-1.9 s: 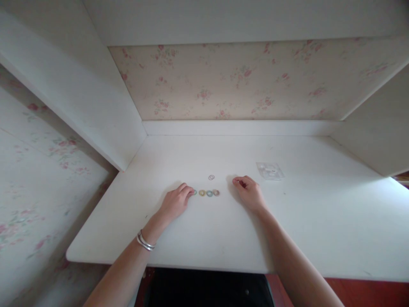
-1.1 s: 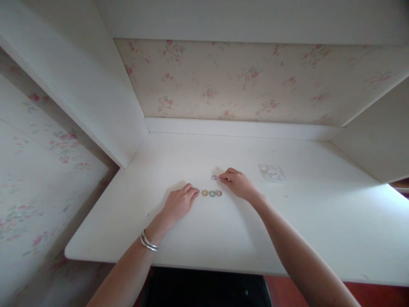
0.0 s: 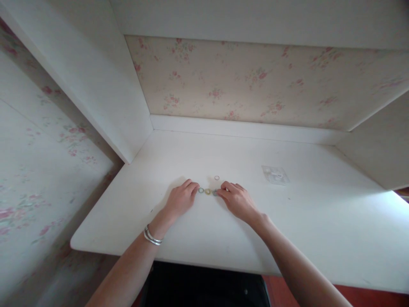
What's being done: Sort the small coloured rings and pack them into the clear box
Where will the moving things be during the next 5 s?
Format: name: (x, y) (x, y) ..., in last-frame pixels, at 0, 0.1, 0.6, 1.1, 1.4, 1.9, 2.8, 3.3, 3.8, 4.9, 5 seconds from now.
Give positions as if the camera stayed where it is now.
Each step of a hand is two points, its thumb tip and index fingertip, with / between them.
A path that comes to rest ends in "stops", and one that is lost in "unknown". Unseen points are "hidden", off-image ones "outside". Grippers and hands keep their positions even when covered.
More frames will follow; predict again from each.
clear compartment box: (275, 176) (275, 176) (275, 176) (275, 176) (275, 176) (275, 176) (275, 176) (275, 176) (285, 177) (213, 172) (213, 171)
clear box lid: (275, 174) (275, 174) (275, 174) (275, 174) (275, 174) (275, 174) (275, 174) (275, 174) (285, 175) (216, 167) (216, 166)
small bluish-purple ring: (217, 178) (217, 178) (217, 178) (218, 178) (218, 178) (218, 192) (218, 192) (217, 193) hidden hidden hidden
left hand: (197, 188)/(199, 189) (197, 188)/(199, 189) (194, 184)/(196, 186) (219, 180)/(219, 181) (217, 180)/(217, 183) (216, 193)/(216, 193) (215, 192)/(215, 193) (195, 176)/(195, 177) (194, 179)/(196, 179) (216, 182)/(212, 160) (216, 182)/(213, 160)
right hand: (221, 194)/(219, 196) (220, 194)/(218, 196) (229, 190)/(224, 190) (247, 180)/(242, 181) (246, 180)/(241, 181) (246, 181)/(240, 182) (246, 181)/(240, 182) (260, 175)/(257, 174) (267, 172)/(278, 165) (214, 170)/(218, 162) (214, 169)/(218, 162)

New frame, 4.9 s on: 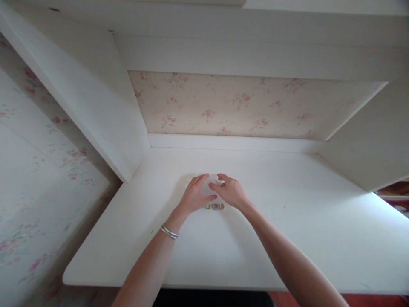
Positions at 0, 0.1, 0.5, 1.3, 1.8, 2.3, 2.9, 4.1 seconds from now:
clear box lid: (213, 181) (213, 181) (221, 174) (234, 182) (234, 183) stops
left hand: (215, 196)/(210, 175) (215, 196)/(210, 175) (211, 193)/(205, 173) (208, 192)/(204, 176) (208, 195)/(206, 178) (206, 192)/(205, 179) (206, 193)/(207, 187) (201, 210)/(202, 207)
right hand: (212, 184)/(215, 176) (212, 184)/(215, 176) (226, 174)/(226, 166) (234, 187)/(240, 184) (233, 189)/(239, 185) (234, 189)/(239, 184) (234, 190)/(239, 185) (243, 183)/(244, 182)

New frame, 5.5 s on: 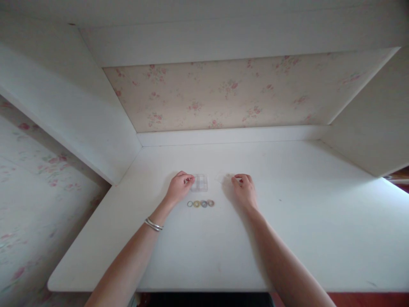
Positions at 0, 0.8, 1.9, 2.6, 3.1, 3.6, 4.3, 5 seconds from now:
small green ring: (190, 204) (190, 204) (187, 202) (194, 177) (192, 181) hidden hidden hidden
small green ring: hidden hidden hidden (187, 205) (186, 203) (194, 179) (197, 179) hidden
left hand: (194, 179)/(195, 179) (177, 191)/(179, 190) (180, 195)/(184, 194) (186, 206)/(189, 207) (184, 203)/(187, 204) (192, 181)/(194, 182) (186, 191)/(188, 192) (188, 199)/(191, 200)
right hand: (235, 178)/(234, 178) (232, 180)/(231, 180) (189, 198)/(191, 202) (196, 175)/(196, 179) (212, 184)/(211, 186) (216, 186)/(213, 188) (203, 201)/(200, 202) (201, 197)/(198, 198)

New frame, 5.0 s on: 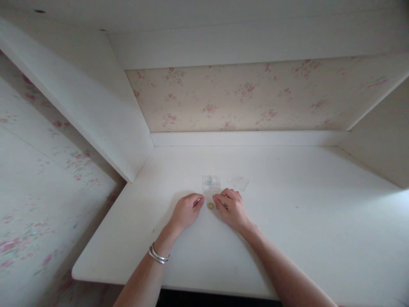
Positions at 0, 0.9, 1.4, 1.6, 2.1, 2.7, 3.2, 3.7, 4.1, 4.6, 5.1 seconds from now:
small yellow ring: (213, 199) (221, 177) hidden hidden hidden hidden hidden hidden hidden hidden hidden
small yellow ring: hidden (210, 206) (208, 203) (208, 192) (217, 179) (215, 181) (215, 181) hidden hidden hidden hidden
small yellow ring: hidden hidden hidden hidden hidden (214, 205) (209, 205) (219, 186) (214, 179) (215, 182) hidden
small yellow ring: hidden hidden hidden hidden hidden hidden hidden (210, 206) (209, 207) (208, 206) (204, 196)
left hand: (204, 200)/(206, 202) (208, 209)/(211, 209) (209, 202)/(210, 204) (210, 192)/(210, 193) (218, 179)/(218, 181) (203, 194)/(204, 197) (203, 195)/(204, 199) (209, 208)/(211, 207) (207, 208)/(210, 209) (207, 206)/(208, 208) (205, 195)/(204, 198)
right hand: (217, 198)/(213, 199) (224, 177)/(221, 178) (233, 189)/(230, 190) (233, 190)/(228, 191) (235, 189)/(230, 190) (219, 206)/(215, 205) (212, 208)/(211, 211) (221, 187)/(218, 187) (218, 178)/(216, 180) (230, 187)/(228, 188) (212, 211)/(212, 213)

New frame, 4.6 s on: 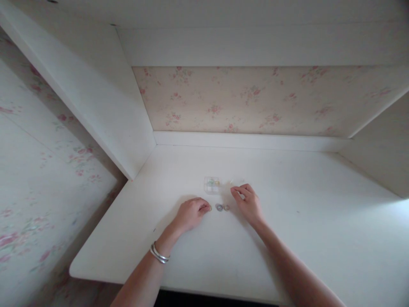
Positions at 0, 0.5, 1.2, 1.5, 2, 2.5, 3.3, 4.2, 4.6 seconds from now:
small yellow ring: (210, 207) (207, 197) (220, 180) (221, 183) hidden hidden hidden hidden hidden
small yellow ring: hidden (212, 209) (212, 210) (212, 211) (224, 185) (218, 181) (220, 183) hidden hidden
small bluish-purple ring: hidden hidden hidden hidden hidden (220, 207) (222, 206) (213, 191) (213, 188)
left hand: (209, 207)/(210, 209) (208, 196)/(207, 199) (219, 178)/(219, 180) (210, 180)/(210, 181) (213, 207)/(215, 210) (217, 211)/(220, 210) (221, 209)/(223, 208) (213, 192)/(214, 192) (208, 187)/(210, 186)
right hand: (233, 189)/(231, 190) (215, 212)/(214, 215) (215, 212)/(216, 217) (215, 213)/(214, 216) (226, 185)/(223, 185) (222, 179)/(220, 181) (233, 188)/(230, 189) (223, 209)/(220, 209) (224, 208)/(222, 211)

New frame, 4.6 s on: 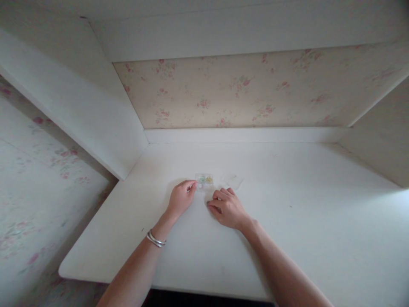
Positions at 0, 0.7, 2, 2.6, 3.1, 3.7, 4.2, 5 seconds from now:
small bluish-purple ring: (208, 203) (205, 186) (201, 187) hidden hidden hidden hidden hidden
small blue ring: hidden (209, 205) (208, 203) (200, 188) (201, 187) hidden hidden hidden
small blue ring: hidden hidden hidden (207, 202) (207, 201) (202, 186) (200, 187) hidden
small blue ring: hidden hidden hidden hidden hidden (207, 203) (204, 196) (200, 188)
left hand: (196, 185)/(199, 184) (207, 206)/(209, 210) (206, 205)/(208, 205) (200, 189)/(202, 189) (197, 184)/(199, 183) (206, 206)/(207, 207) (203, 197)/(206, 198) (197, 188)/(200, 187)
right hand: (211, 206)/(210, 209) (207, 187)/(205, 187) (222, 191)/(218, 192) (209, 205)/(207, 206) (209, 204)/(209, 207) (205, 187)/(203, 189) (216, 192)/(213, 192) (207, 205)/(208, 210)

